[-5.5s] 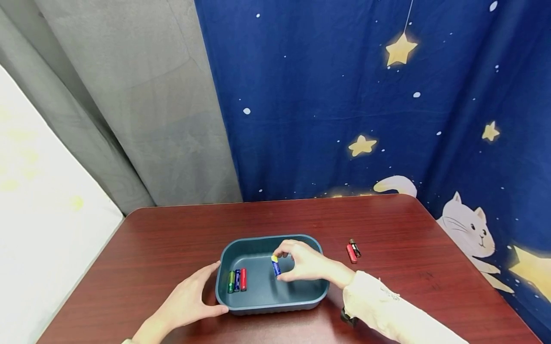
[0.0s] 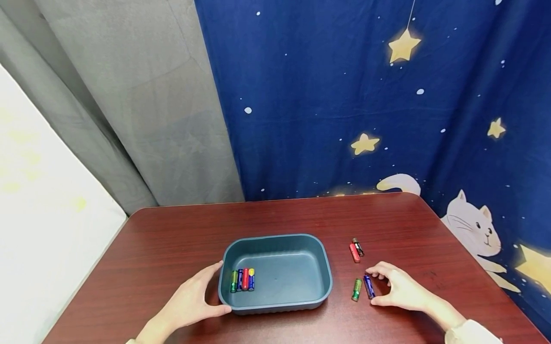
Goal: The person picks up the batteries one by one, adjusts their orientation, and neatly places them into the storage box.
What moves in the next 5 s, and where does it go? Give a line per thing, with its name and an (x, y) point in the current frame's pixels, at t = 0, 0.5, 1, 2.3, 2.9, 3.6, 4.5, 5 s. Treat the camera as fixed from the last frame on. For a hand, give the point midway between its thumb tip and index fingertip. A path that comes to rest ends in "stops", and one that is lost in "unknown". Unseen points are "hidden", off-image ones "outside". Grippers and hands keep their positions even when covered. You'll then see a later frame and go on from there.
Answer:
dark blue battery: (369, 287) (369, 288) (371, 285) (356, 260) (336, 250) (300, 249) (274, 264) (267, 272)
right hand: (363, 289) (366, 291) (365, 288) (353, 265) (331, 254) (295, 252) (270, 267) (262, 274)

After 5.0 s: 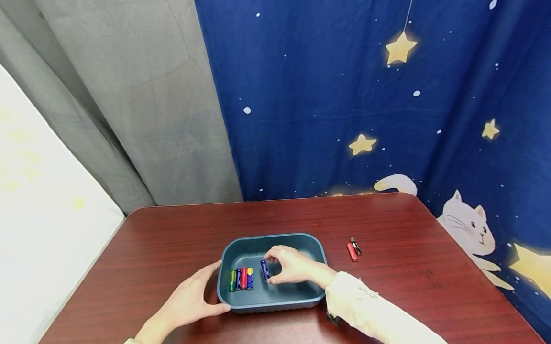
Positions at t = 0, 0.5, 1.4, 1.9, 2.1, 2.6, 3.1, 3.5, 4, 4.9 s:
dark blue battery: (265, 270) (259, 276) stops
right hand: (261, 273) (255, 279) (250, 280) (256, 270) (263, 268) (287, 260) (319, 262) (338, 265) (351, 277) (350, 292)

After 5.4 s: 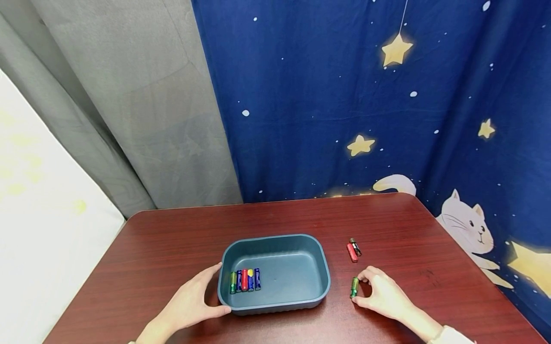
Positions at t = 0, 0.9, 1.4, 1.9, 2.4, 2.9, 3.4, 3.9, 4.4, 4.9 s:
green battery: (354, 288) (355, 276) (349, 262) (334, 253) (313, 249) (295, 253) (277, 261) (263, 267) (258, 274) (259, 275)
right hand: (351, 293) (352, 281) (345, 268) (330, 258) (309, 254) (290, 257) (273, 265) (259, 270) (255, 276) (256, 277)

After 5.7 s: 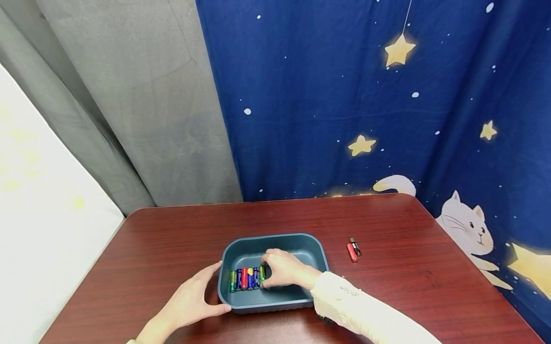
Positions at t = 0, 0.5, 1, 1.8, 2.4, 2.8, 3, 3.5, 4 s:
right hand: (257, 277) (263, 272) (269, 267) (305, 250) (346, 242) (354, 245) (354, 246) (352, 248) (355, 250)

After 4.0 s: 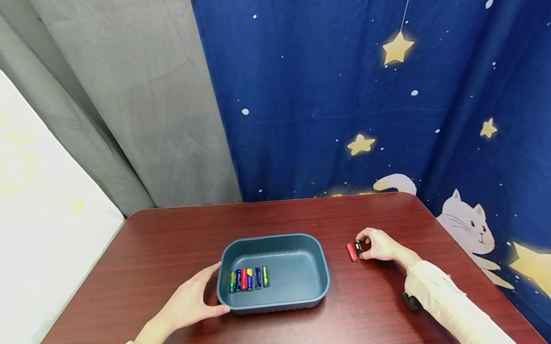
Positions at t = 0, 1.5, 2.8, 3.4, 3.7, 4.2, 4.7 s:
black battery: (359, 249) (329, 240) (282, 266) (275, 273) (272, 277) (267, 278) (265, 279)
right hand: (355, 250) (323, 241) (277, 266) (270, 274) (267, 278) (262, 280) (260, 281)

